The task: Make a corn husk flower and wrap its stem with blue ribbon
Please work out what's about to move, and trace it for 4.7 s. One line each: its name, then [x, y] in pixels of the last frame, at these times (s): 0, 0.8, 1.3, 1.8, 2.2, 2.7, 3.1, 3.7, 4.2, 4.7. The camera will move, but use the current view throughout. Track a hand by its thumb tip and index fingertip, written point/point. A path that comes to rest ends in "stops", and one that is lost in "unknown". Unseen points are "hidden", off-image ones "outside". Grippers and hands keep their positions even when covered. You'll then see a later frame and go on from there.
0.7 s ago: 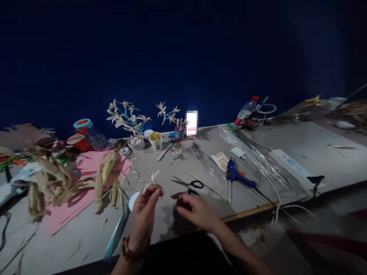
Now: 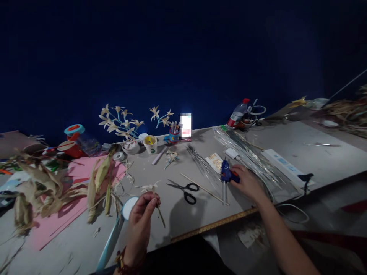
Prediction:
corn husk flower with stem: [153, 192] [154, 192] [175, 189] [172, 192] [169, 191] [161, 194] stops
blue hot glue gun: [230, 175] [232, 169] [237, 167] [230, 178] [220, 197] [190, 212] [185, 209] [186, 211] stops
left hand: [154, 198]/[155, 199] [156, 199]/[156, 200] [177, 192]/[177, 194] [175, 196]/[174, 199] [169, 195]/[170, 197] [162, 200]/[163, 200] stops
right hand: [231, 179]/[228, 172] [234, 174]/[229, 168] [238, 171]/[235, 169] unknown

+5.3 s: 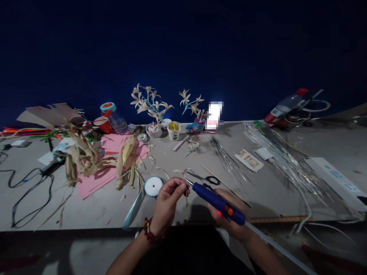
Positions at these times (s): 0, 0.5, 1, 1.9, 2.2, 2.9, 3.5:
corn husk flower with stem: [185, 178] [185, 178] [185, 179] [163, 181] [167, 179] [108, 189] [109, 195]
blue hot glue gun: [220, 204] [219, 206] [222, 203] [240, 178] [256, 177] [264, 183] [264, 183]
left hand: [185, 184]/[186, 186] [185, 184]/[186, 187] [186, 184]/[187, 188] [163, 177]/[163, 178] [167, 179]/[168, 182] [111, 191]/[108, 191] [112, 198]/[111, 201]
right hand: [210, 204]/[212, 207] [210, 205]/[214, 207] [212, 204]/[214, 204] [239, 182]/[239, 177] [260, 185]/[258, 176] [184, 192]/[180, 189] [138, 190]/[134, 192]

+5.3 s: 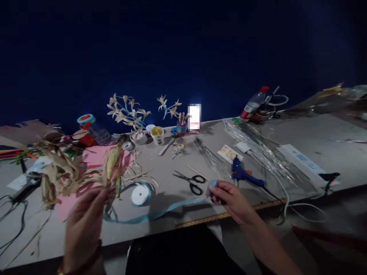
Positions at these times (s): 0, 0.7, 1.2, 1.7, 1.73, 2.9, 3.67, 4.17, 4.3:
corn husk flower with stem: [107, 188] [171, 184] [168, 185] [170, 182] [170, 182] [167, 186] stops
light blue ribbon: [158, 214] [97, 223] [93, 230] [94, 226] [94, 226] [93, 228] [94, 225] [92, 230] [92, 230]
left hand: [109, 189]/[107, 190] [173, 191]/[173, 193] [169, 193]/[168, 193] [170, 190]/[170, 193] [170, 190]/[170, 193] [169, 194]/[168, 198] stops
right hand: [208, 187]/[210, 194] [181, 193]/[182, 197] [174, 197]/[175, 191] [173, 193]/[179, 193] [173, 193]/[178, 193] [172, 193]/[179, 203] [172, 189]/[178, 198] [171, 190]/[177, 195] [171, 191]/[176, 194]

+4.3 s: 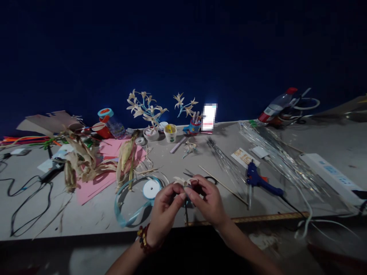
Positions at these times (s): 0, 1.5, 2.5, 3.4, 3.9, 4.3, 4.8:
left hand: [184, 192]/[184, 197] [182, 190]/[184, 194] [185, 194]/[185, 199] [181, 186]/[182, 189] [182, 188]/[185, 189] [184, 189]/[187, 192] [182, 184]/[183, 180]
right hand: [186, 188]/[191, 193] [187, 187]/[188, 188] [186, 194]/[189, 191] [190, 185]/[190, 186] [188, 183]/[188, 186] [189, 184]/[190, 187] [189, 182]/[194, 186]

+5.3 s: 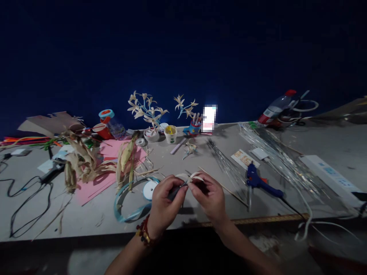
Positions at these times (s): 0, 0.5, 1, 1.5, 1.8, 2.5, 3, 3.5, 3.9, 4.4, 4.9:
corn husk flower with stem: [189, 180] [189, 181] [189, 181] [189, 183] [188, 183] [185, 179] [191, 188] [185, 179] stops
left hand: [185, 186]/[185, 188] [183, 187]/[184, 190] [183, 188]/[186, 192] [183, 188]/[183, 194] [185, 188]/[182, 193] [186, 186]/[181, 188] [191, 197]/[181, 196] [186, 186]/[181, 185] [183, 183]/[177, 182] [186, 184]/[180, 184] [187, 184]/[180, 186]
right hand: [190, 182]/[192, 186] [189, 184]/[190, 186] [189, 184]/[191, 187] [187, 188]/[190, 185] [187, 189]/[189, 185] [189, 188]/[189, 184] [191, 197]/[189, 188] [191, 187]/[190, 188] [195, 183]/[196, 187] [186, 188]/[186, 193] [188, 187]/[190, 193]

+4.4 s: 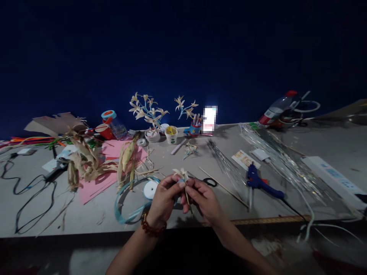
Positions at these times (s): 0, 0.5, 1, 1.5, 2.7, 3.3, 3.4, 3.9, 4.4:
corn husk flower with stem: [183, 177] [184, 176] [184, 175] [183, 176] [178, 174] [177, 177] stops
right hand: [186, 187]/[185, 192] [188, 186]/[189, 192] [187, 185]/[187, 193] [188, 187]/[185, 189] [189, 184]/[183, 183] [185, 185]/[184, 188] stops

